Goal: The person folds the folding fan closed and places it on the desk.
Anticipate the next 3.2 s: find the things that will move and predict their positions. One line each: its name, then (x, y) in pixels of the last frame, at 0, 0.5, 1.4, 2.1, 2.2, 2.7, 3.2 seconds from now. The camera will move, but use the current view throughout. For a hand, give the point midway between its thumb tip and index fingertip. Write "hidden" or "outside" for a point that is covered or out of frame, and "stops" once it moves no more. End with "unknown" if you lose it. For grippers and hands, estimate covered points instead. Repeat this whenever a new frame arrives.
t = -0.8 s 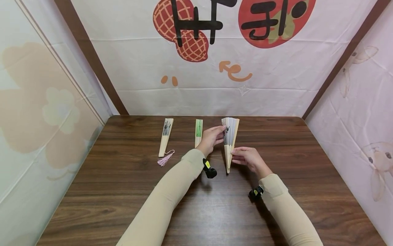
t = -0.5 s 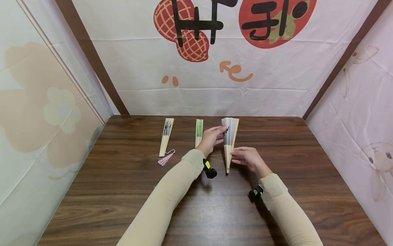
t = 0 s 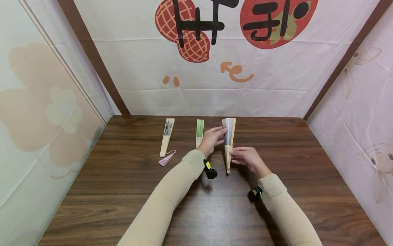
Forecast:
left hand: (218, 128) (218, 128) (222, 131) (221, 135) (220, 137) (220, 140) (220, 140)
right hand: (222, 151) (221, 152) (224, 147) (225, 138) stops

